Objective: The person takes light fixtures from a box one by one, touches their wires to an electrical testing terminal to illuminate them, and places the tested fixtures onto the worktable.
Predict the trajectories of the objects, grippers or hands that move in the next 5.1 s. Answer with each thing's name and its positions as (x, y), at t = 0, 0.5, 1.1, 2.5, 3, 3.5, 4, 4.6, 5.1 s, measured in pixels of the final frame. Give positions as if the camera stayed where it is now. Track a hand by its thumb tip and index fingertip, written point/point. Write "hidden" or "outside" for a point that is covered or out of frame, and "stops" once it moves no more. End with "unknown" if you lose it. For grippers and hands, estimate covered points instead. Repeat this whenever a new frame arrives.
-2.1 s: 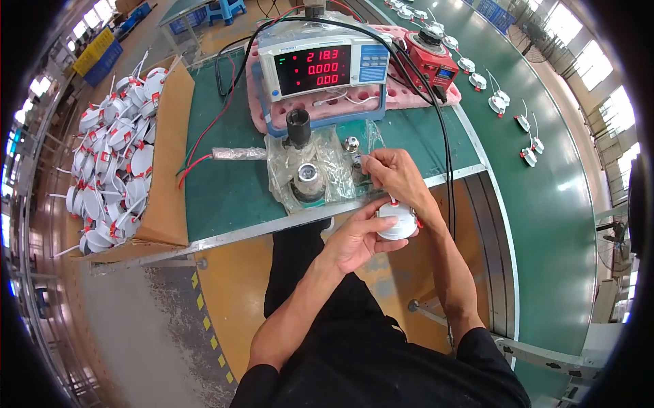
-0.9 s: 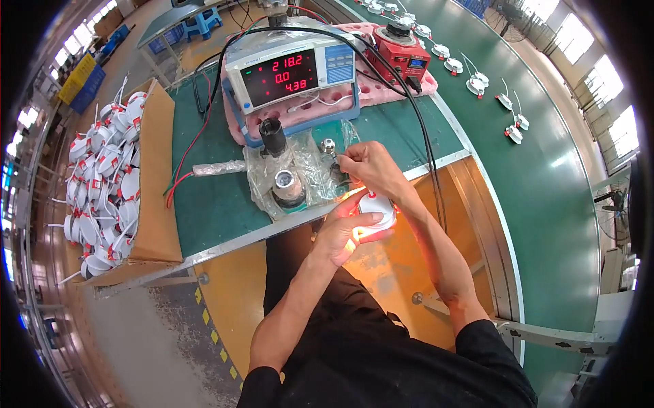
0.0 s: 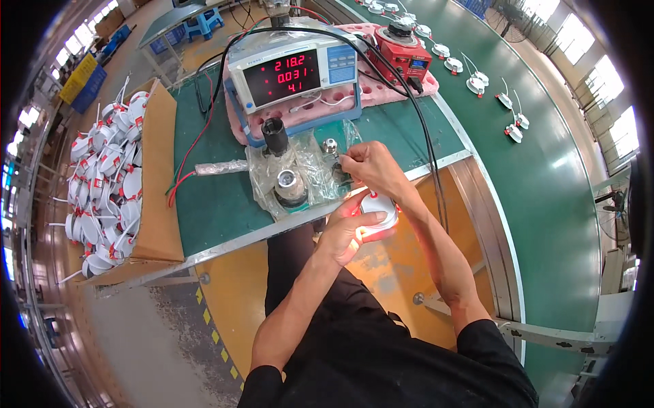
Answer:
white round light fixture with red clips: (377, 214) (377, 214) (375, 212) (503, 94) stops
white round light fixture with red clips: hidden hidden hidden (91, 229) (72, 215) (75, 242) (311, 234) (305, 244) (350, 271)
left hand: (382, 217)/(380, 189) (382, 216)/(382, 193) (382, 216)/(380, 190) (100, 232)/(82, 227) (83, 212)/(63, 205) (75, 252)/(67, 228) (284, 230)/(308, 210) (280, 255)/(291, 214) (305, 222)/(311, 211)
right hand: (345, 161)/(354, 173) (346, 160)/(355, 173) (345, 162)/(351, 171) (387, 177)/(380, 180) (367, 204)/(361, 205) (330, 220)/(322, 210) (360, 249)/(354, 235) (360, 217)/(373, 181) (350, 235)/(335, 226)

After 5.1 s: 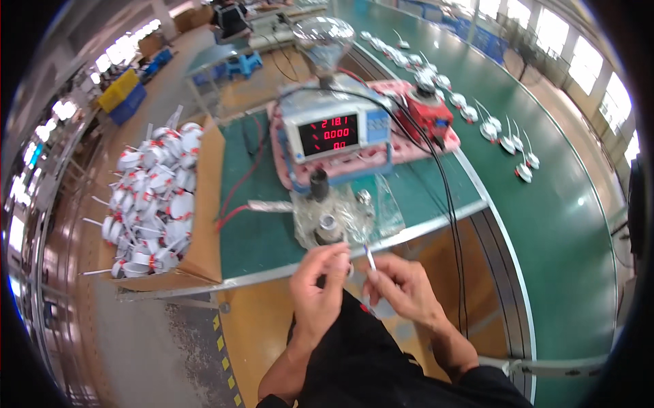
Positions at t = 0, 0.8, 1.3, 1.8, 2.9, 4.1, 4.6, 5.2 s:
white round light fixture with red clips: (374, 303) (376, 310) (377, 315) (382, 294) (401, 255) stops
left hand: (338, 261)/(344, 251) (351, 268)/(351, 266) (364, 272)/(363, 266) (380, 307)/(383, 271) (407, 259)/(411, 237) stops
right hand: (376, 272)/(363, 265) (370, 272)/(359, 273) (371, 284)/(366, 292) (391, 238)/(376, 239) (373, 214)/(378, 222) stops

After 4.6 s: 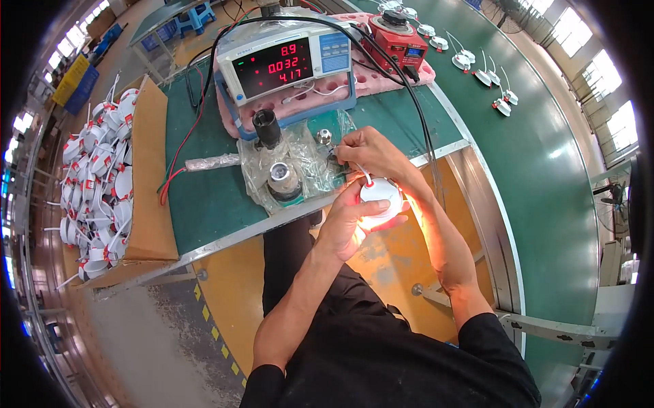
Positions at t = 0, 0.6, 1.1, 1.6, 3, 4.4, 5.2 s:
white round light fixture with red clips: (380, 201) (381, 202) (382, 201) (455, 111) (467, 72) stops
white round light fixture with red clips: hidden hidden hidden hidden (131, 249) (345, 255) (379, 204)
left hand: (387, 203)/(387, 180) (388, 205)/(390, 179) (389, 202)/(389, 177) (338, 254)/(335, 221) (103, 242)/(119, 235) (339, 252)/(336, 215) (384, 211)/(387, 182)
right hand: (341, 154)/(348, 164) (342, 154)/(350, 164) (343, 153)/(349, 163) (489, 100)/(481, 102) (362, 204)/(351, 193) (323, 188)/(311, 198) (339, 153)/(346, 162)

